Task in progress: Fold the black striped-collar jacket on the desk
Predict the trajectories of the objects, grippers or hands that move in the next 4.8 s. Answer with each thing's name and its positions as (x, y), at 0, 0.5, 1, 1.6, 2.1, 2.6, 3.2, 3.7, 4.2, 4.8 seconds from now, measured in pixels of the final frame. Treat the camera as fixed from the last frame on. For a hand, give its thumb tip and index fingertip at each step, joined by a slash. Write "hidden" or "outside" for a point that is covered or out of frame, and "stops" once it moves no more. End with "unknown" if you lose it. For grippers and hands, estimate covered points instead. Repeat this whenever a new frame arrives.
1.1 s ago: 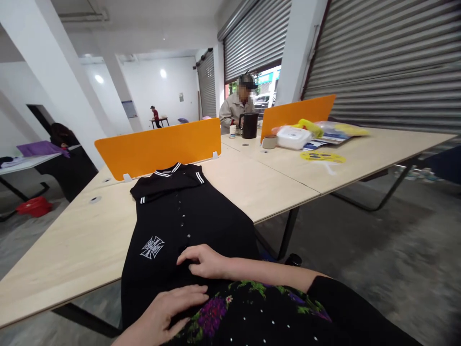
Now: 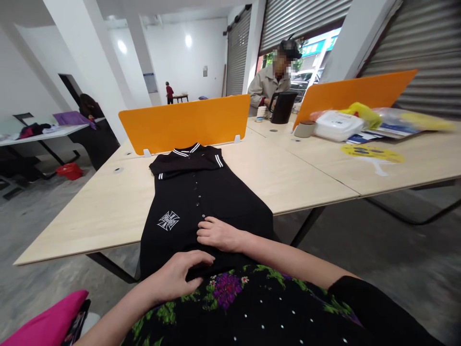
black striped-collar jacket: (202, 204) (203, 201) (203, 203) (202, 204) (199, 193) (194, 173) (190, 171) (194, 207) stops
left hand: (200, 279)/(216, 265) (198, 273)/(212, 272) (196, 250)/(204, 249) (161, 269)/(177, 256) (152, 224)/(167, 221) unknown
right hand: (206, 240)/(200, 242) (211, 243)/(202, 247) (214, 262)/(195, 237) (251, 247)/(230, 240) (276, 202)/(258, 197) (222, 127)/(220, 130) (220, 159)/(223, 158) (232, 172)/(236, 171) (229, 162)/(229, 164) (200, 172)/(200, 167)

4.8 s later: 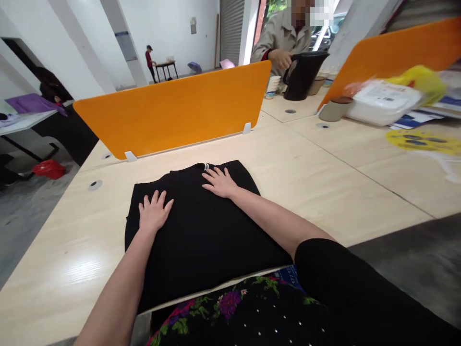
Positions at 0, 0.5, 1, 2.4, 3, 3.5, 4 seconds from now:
black striped-collar jacket: (202, 233) (199, 227) (208, 223) (176, 267) (180, 260) (163, 265) (167, 246)
left hand: (173, 204)/(166, 193) (193, 223)/(189, 207) (215, 249)/(212, 226) (123, 270)/(127, 262) (122, 256)/(121, 250) (114, 253)/(113, 254) (163, 249)/(163, 228)
right hand: (202, 187)/(202, 176) (239, 174)/(243, 170) (240, 184)/(237, 185) (189, 230)/(178, 214) (195, 202)/(196, 202) (192, 198)/(194, 197) (194, 200)/(194, 193)

